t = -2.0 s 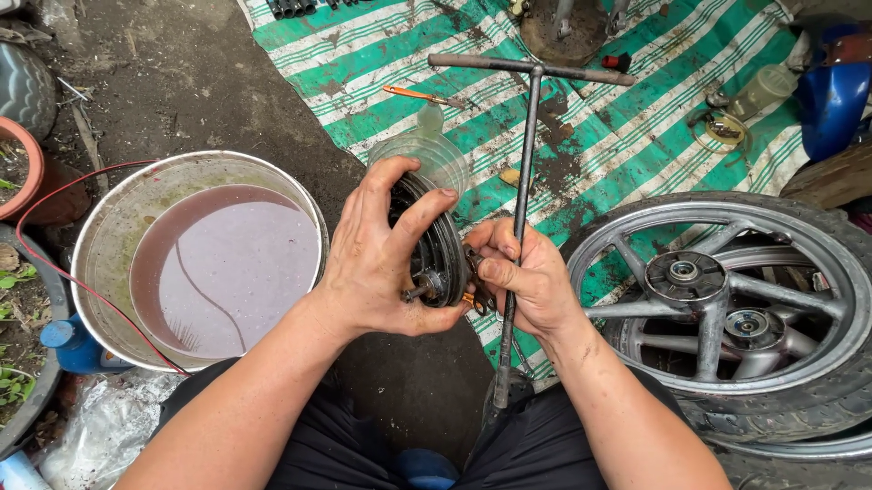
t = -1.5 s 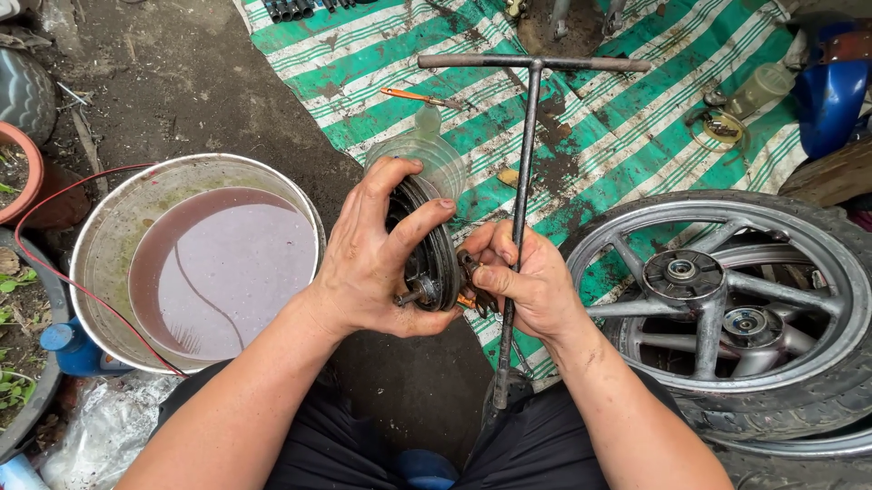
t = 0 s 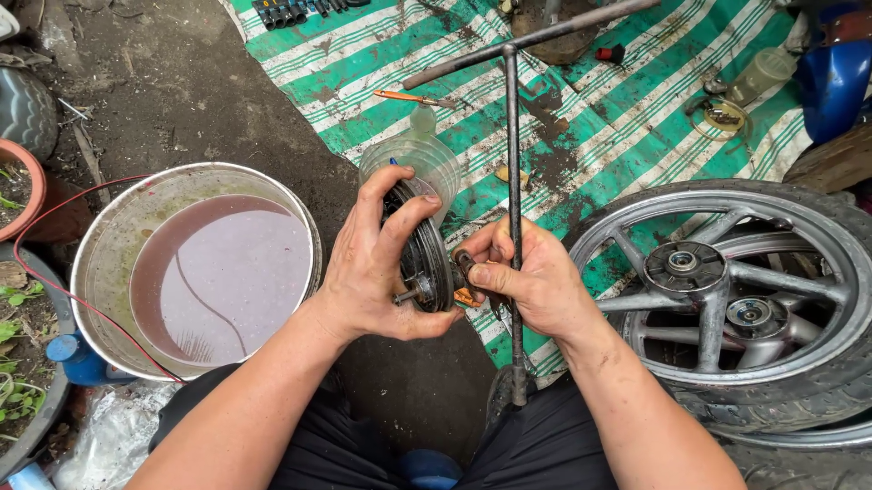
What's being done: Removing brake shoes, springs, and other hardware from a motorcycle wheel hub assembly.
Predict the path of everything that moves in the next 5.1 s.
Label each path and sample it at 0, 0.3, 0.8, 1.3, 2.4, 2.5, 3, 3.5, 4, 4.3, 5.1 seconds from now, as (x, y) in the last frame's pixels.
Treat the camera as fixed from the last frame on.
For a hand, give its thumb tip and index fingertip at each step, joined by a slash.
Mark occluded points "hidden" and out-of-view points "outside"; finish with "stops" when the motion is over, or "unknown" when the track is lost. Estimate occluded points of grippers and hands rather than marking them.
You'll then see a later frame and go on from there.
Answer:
T-handle socket wrench: (515, 184) (526, 201) (513, 211) (536, 209) (523, 196) (529, 193) (530, 187) (539, 188) (540, 186) (553, 196) (547, 184)
round brake backing plate with lever arms: (425, 259) (422, 258) (418, 259) (374, 233) (415, 251) (414, 251) (416, 250) (419, 248) stops
left hand: (456, 309)/(434, 201) (456, 309)/(430, 199) (448, 310)/(427, 197) (409, 284)/(365, 159) (446, 311)/(418, 184) (445, 313)/(416, 184) (451, 310)/(415, 182) (454, 306)/(419, 183) (456, 308)/(421, 182) (457, 306)/(419, 177) (460, 306)/(419, 184)
right hand: (477, 278)/(509, 259) (480, 273)/(508, 258) (473, 275)/(499, 268) (484, 291)/(523, 280) (461, 298)/(504, 278) (461, 299)/(506, 278) (471, 291)/(509, 275) (474, 284)/(512, 271) (475, 284)/(514, 266) (477, 282)/(517, 269) (482, 278)/(520, 266)

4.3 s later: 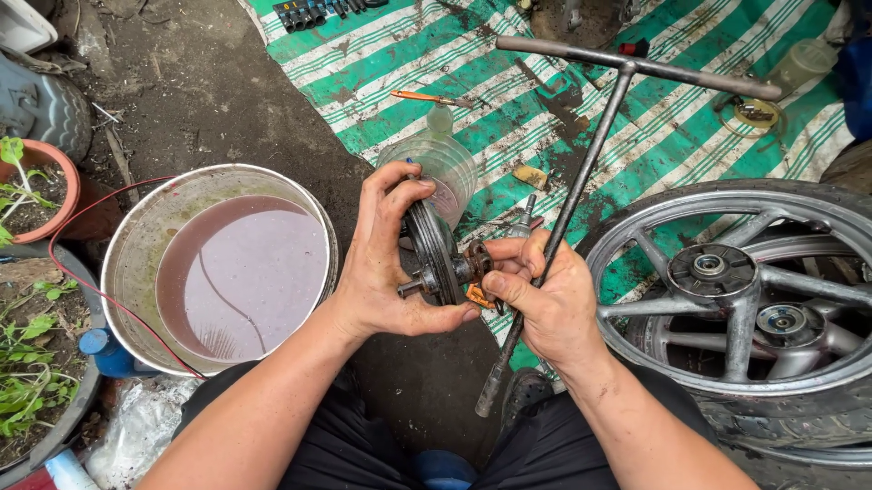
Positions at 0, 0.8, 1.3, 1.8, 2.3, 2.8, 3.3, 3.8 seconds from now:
T-handle socket wrench: (572, 201) (566, 188) (560, 194) (535, 208) (540, 211) (550, 204) (775, 159) (698, 266)
round brake backing plate with lever arms: (435, 253) (439, 256) (460, 295) (466, 327) (480, 331) (478, 326) (439, 286) (432, 280)
left hand: (471, 314)/(433, 184) (474, 314)/(432, 191) (439, 365)/(444, 264) (465, 322)/(458, 312) (478, 314)/(478, 317) (470, 307)/(473, 312) (420, 294)/(419, 279) (413, 280)/(413, 274)
right hand: (493, 289)/(535, 276) (498, 284)/(538, 272) (516, 303)/(558, 283) (508, 316)/(551, 293) (513, 317)/(556, 293) (520, 314)/(562, 286) (776, 259)/(773, 223) (784, 250)/(782, 245)

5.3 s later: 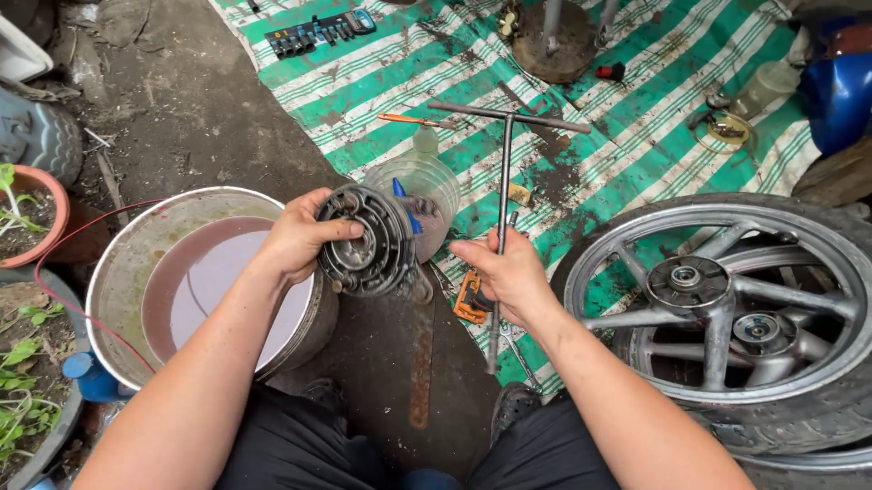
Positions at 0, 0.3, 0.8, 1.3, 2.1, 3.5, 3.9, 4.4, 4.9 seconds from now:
T-handle socket wrench: (503, 211) (502, 190) (466, 199) (499, 186) (495, 192) (475, 193) (472, 195) (484, 190) (528, 184)
round brake backing plate with lever arms: (364, 241) (381, 262) (379, 261) (396, 283) (426, 291) (433, 292) (434, 293) (415, 282) (442, 262)
left hand: (366, 235)/(349, 211) (381, 267)/(367, 234) (377, 268)/(368, 240) (374, 286)/(393, 272) (409, 285)/(417, 287) (428, 279)/(426, 290) (423, 281)/(424, 293) (394, 286)/(414, 258) (405, 283)/(388, 260)
right hand: (457, 246)/(492, 247) (449, 242)/(486, 238) (450, 260)/(458, 244) (462, 245)/(471, 234) (451, 266)/(469, 253) (453, 260)/(469, 247) (454, 265)/(469, 250) (453, 252)/(471, 247) (484, 230)/(500, 232)

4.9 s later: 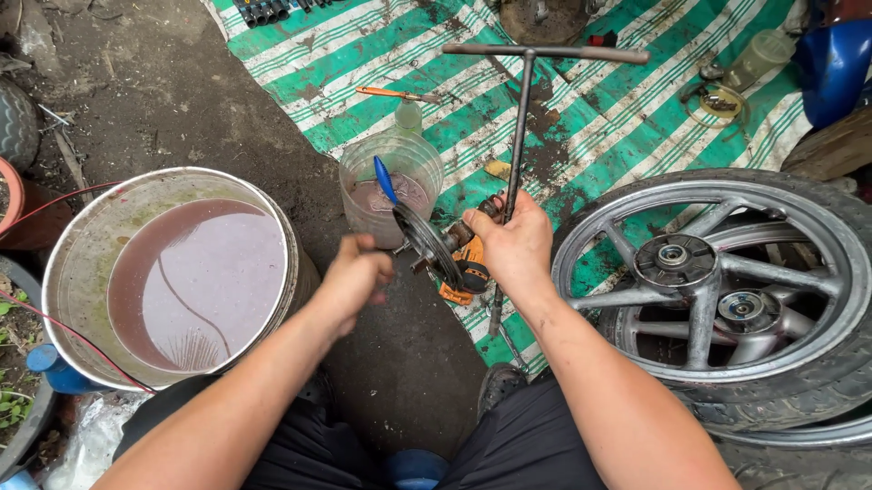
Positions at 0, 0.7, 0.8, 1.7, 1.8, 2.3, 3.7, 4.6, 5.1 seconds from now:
T-handle socket wrench: (516, 163) (564, 178) (555, 179) (548, 138) (540, 132) (551, 123) (541, 145) (522, 184) (518, 179)
round brake backing plate with lever arms: (428, 246) (445, 189) (444, 178) (453, 169) (450, 165) (445, 168) (89, 105) (213, 280) (160, 263)
left hand: (389, 269)/(372, 245) (440, 225)/(397, 169) (428, 215)/(403, 154) (444, 200)/(432, 164) (443, 197)/(429, 161) (434, 202)/(422, 167) (73, 154)/(44, 120) (194, 283)/(201, 290) (135, 285)/(138, 288)
right hand: (470, 213)/(488, 215) (511, 190)/(525, 198) (506, 186)/(522, 195) (499, 181)/(511, 173) (496, 179)/(501, 164) (502, 177)/(509, 164) (529, 150)/(518, 163) (504, 195)/(507, 207) (514, 189)/(511, 198)

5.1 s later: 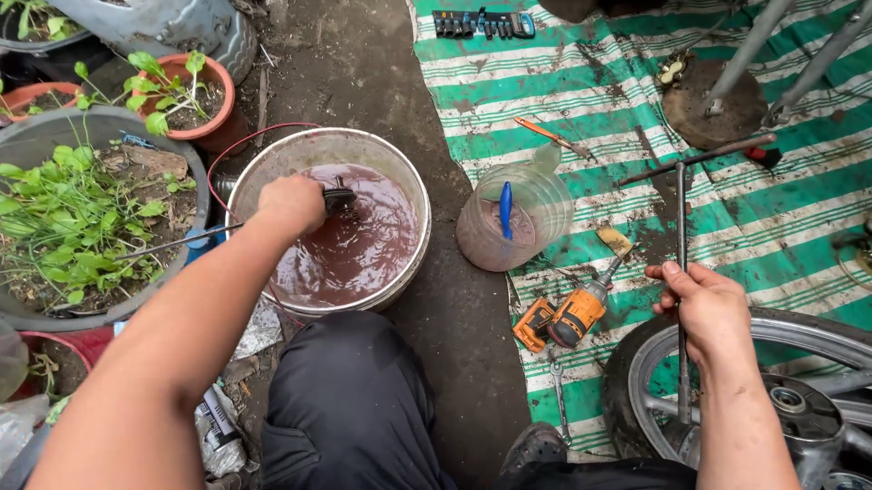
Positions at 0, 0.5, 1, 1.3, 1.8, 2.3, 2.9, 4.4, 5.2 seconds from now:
T-handle socket wrench: (681, 259) (672, 252) (646, 250) (628, 245) (538, 235) (588, 250) (625, 249) (665, 258) (699, 246)
round brake backing plate with lever arms: (331, 199) (338, 212) (332, 157) (313, 155) (327, 179) (381, 144) (326, 137) (470, 135) (559, 179)
left hand: (308, 208)/(306, 211) (320, 226)/(310, 222) (298, 190)/(312, 152) (292, 192)/(287, 156) (318, 181)/(308, 185) (365, 149)/(358, 148) (319, 143)/(303, 150) (425, 142)/(447, 108) (511, 173)/(540, 171)
right hand: (673, 266)/(664, 273) (662, 263)/(654, 262) (631, 269)/(631, 277) (625, 267)/(617, 278) (550, 274)/(538, 265) (551, 267)/(576, 282) (584, 261)/(615, 277) (622, 264)/(631, 272) (615, 264)/(665, 285)

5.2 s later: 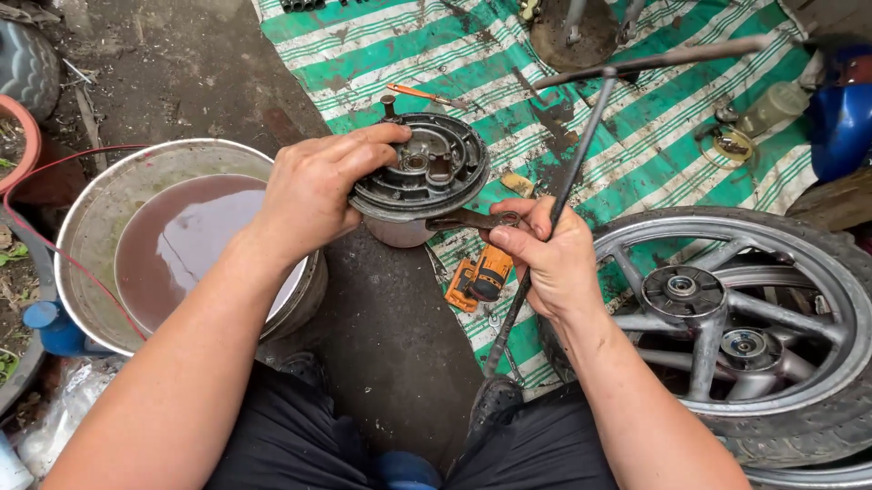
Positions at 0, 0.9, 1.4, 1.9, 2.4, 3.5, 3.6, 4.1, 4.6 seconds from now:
T-handle socket wrench: (563, 197) (554, 203) (557, 200) (565, 191) (571, 182) (577, 175) (577, 175) (578, 183) (579, 175)
round brake backing plate with lever arms: (417, 166) (410, 168) (409, 185) (405, 186) (401, 195) (407, 206) (409, 206) stops
left hand: (366, 172)/(394, 164) (354, 191)/(393, 161) (366, 207)/(384, 185) (368, 220)/(381, 180) (366, 228)/(374, 185) (376, 233)/(377, 196) (379, 235)/(380, 197) (381, 232)/(383, 194) (394, 230)/(393, 198)
right hand: (497, 235)/(546, 242) (495, 228)/(539, 238) (507, 214)/(542, 229) (497, 236)/(548, 224) (497, 230)/(537, 232) (502, 243)/(543, 246) (502, 243)/(545, 246) (502, 243)/(544, 251) (499, 227)/(537, 241)

